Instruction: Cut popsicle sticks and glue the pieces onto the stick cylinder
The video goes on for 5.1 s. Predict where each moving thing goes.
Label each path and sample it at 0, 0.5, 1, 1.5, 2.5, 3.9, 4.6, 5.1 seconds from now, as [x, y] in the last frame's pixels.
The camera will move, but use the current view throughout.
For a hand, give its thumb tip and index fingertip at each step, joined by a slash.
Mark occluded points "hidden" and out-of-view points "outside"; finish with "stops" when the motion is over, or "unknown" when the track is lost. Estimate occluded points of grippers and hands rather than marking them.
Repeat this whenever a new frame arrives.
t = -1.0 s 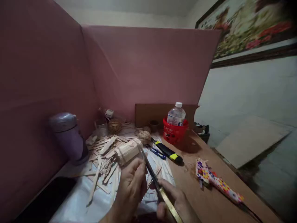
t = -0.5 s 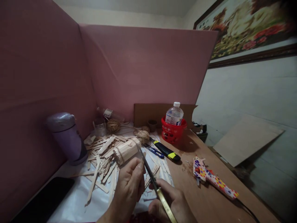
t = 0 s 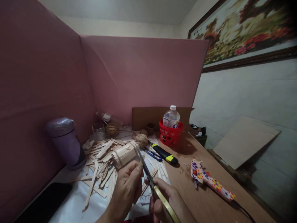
gold-handled scissors: [153, 185] [153, 187] [153, 187] [153, 183] [169, 165] [181, 157] [181, 156] [179, 158]
left hand: [142, 162]/[141, 179] [143, 164]/[142, 181] [143, 164]/[141, 179] [144, 164]/[142, 178] [146, 163]/[145, 173] [160, 140]/[160, 137] [159, 143]/[158, 140] [160, 143]/[159, 140]
right hand: [157, 205]/[143, 192] [148, 204]/[145, 192] [143, 207]/[144, 193] [152, 197]/[145, 188] [164, 165]/[159, 163] [179, 155]/[171, 159] [178, 152]/[170, 161] [176, 154]/[167, 158]

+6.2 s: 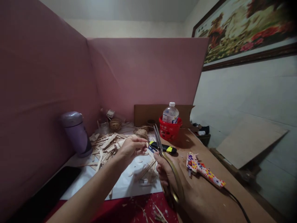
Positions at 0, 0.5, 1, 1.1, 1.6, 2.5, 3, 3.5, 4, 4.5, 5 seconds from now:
gold-handled scissors: [162, 153] [150, 163] [156, 159] [156, 160] [150, 165] [148, 161] [147, 158] stops
small cut popsicle stick piece: [147, 144] [140, 153] [135, 149] [135, 150] [126, 144] [120, 142] [139, 151] [146, 159] [143, 157] [141, 153] [143, 155]
small cut popsicle stick piece: hidden hidden hidden hidden hidden [138, 157] [146, 154] [147, 158] [146, 159] [144, 162] [149, 153]
left hand: [148, 144]/[147, 142] [142, 153]/[140, 152] [137, 150]/[136, 148] [136, 150]/[136, 149] [128, 144]/[129, 141] [120, 141]/[121, 139] [140, 152]/[139, 150] [150, 161]/[147, 161] [146, 157]/[144, 158] [143, 153]/[141, 158] [145, 156]/[141, 156]
right hand: [154, 153]/[156, 157] [149, 159]/[152, 167] [162, 165]/[159, 158] [163, 167]/[160, 161] [155, 166]/[157, 168] [141, 159]/[138, 160] [146, 157]/[146, 155] [147, 157]/[146, 157] [146, 159]/[147, 162] [144, 161]/[146, 165] [148, 156]/[149, 152]

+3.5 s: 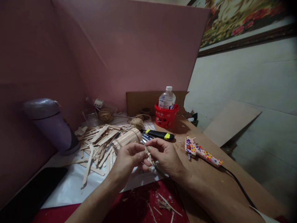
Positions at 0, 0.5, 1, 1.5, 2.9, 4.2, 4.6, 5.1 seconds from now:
small cut popsicle stick piece: [145, 149] [142, 147] [139, 143] [141, 145] [144, 150] stops
small cut popsicle stick piece: [147, 148] [145, 148] [143, 152] [148, 142] [146, 149] stops
left hand: [150, 150]/[147, 151] [145, 146]/[142, 148] [141, 143]/[139, 148] [145, 146]/[139, 146] [144, 149]/[145, 150] [148, 149]/[147, 154] [148, 148]/[147, 153] [146, 149]/[147, 151]
right hand: [147, 147]/[145, 146] [145, 148]/[146, 152] [143, 152]/[146, 155] [147, 146]/[147, 141] [146, 149]/[145, 148] [149, 143]/[148, 146] [147, 144]/[149, 148] [147, 146]/[149, 149]

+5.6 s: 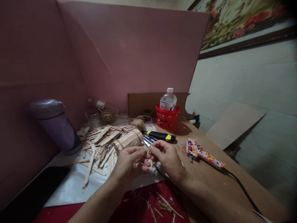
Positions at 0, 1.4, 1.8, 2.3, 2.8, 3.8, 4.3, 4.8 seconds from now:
gold-handled scissors: [149, 146] [149, 146] [149, 146] [149, 146] [149, 146] [149, 146] [149, 146] [156, 154]
small cut popsicle stick piece: [147, 150] [147, 148] [148, 148] [151, 147] [153, 145] [147, 149] [146, 150] [138, 146]
left hand: [148, 151]/[149, 153] [149, 148]/[147, 153] [150, 149]/[148, 153] [147, 146]/[145, 151] [150, 167]/[145, 173] [141, 156]/[140, 163] [148, 148]/[146, 153] [140, 145]/[135, 147]
right hand: [149, 146]/[151, 150] [153, 140]/[149, 147] [150, 144]/[151, 147] [152, 145]/[154, 147] [154, 142]/[157, 143] [149, 147]/[151, 148] [147, 147]/[149, 152] [163, 161]/[161, 154]

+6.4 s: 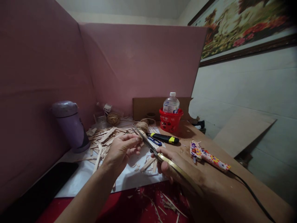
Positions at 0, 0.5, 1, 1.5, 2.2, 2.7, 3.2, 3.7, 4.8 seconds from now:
gold-handled scissors: [157, 154] [156, 154] [155, 153] [156, 154] [156, 154] [155, 154] [155, 154] [156, 154] [165, 153]
small cut popsicle stick piece: [142, 139] [141, 140] [141, 140] [141, 140] [144, 140] [142, 141] [143, 142] [144, 144] [136, 136]
left hand: [144, 139]/[140, 139] [144, 139]/[140, 140] [144, 139]/[141, 142] [143, 139]/[141, 143] [144, 139]/[142, 145] [144, 140]/[141, 145] [145, 141]/[143, 145] [146, 142]/[143, 148] [140, 137]/[135, 135]
right hand: [160, 163]/[154, 161] [158, 165]/[153, 163] [156, 164]/[152, 161] [150, 167]/[151, 166] [160, 169]/[151, 160] [152, 170]/[149, 162] [148, 168]/[149, 163] [151, 173]/[150, 160] [172, 158]/[165, 150]

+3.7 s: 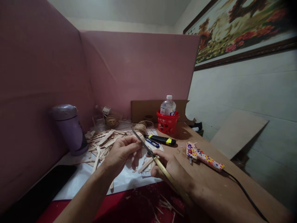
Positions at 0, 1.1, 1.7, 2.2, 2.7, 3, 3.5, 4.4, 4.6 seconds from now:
gold-handled scissors: [153, 155] [162, 154] [159, 153] [156, 152] stops
small cut popsicle stick piece: [141, 145] [134, 137] [144, 147] [150, 149] [149, 150] [149, 149] [148, 152] stops
left hand: [143, 144]/[140, 149] [137, 138]/[133, 137] [145, 146]/[143, 149] [135, 160]/[136, 165] [136, 168]/[133, 173] [134, 160]/[133, 164] [144, 153]/[142, 153] [144, 152]/[143, 151] [143, 151]/[144, 148]
right hand: [148, 172]/[147, 161] [169, 159]/[163, 152] [140, 152]/[142, 151] [149, 146]/[153, 148] [149, 150]/[152, 151] [150, 150]/[152, 151] [148, 152]/[151, 154] [149, 152]/[150, 153] [148, 151]/[150, 151]

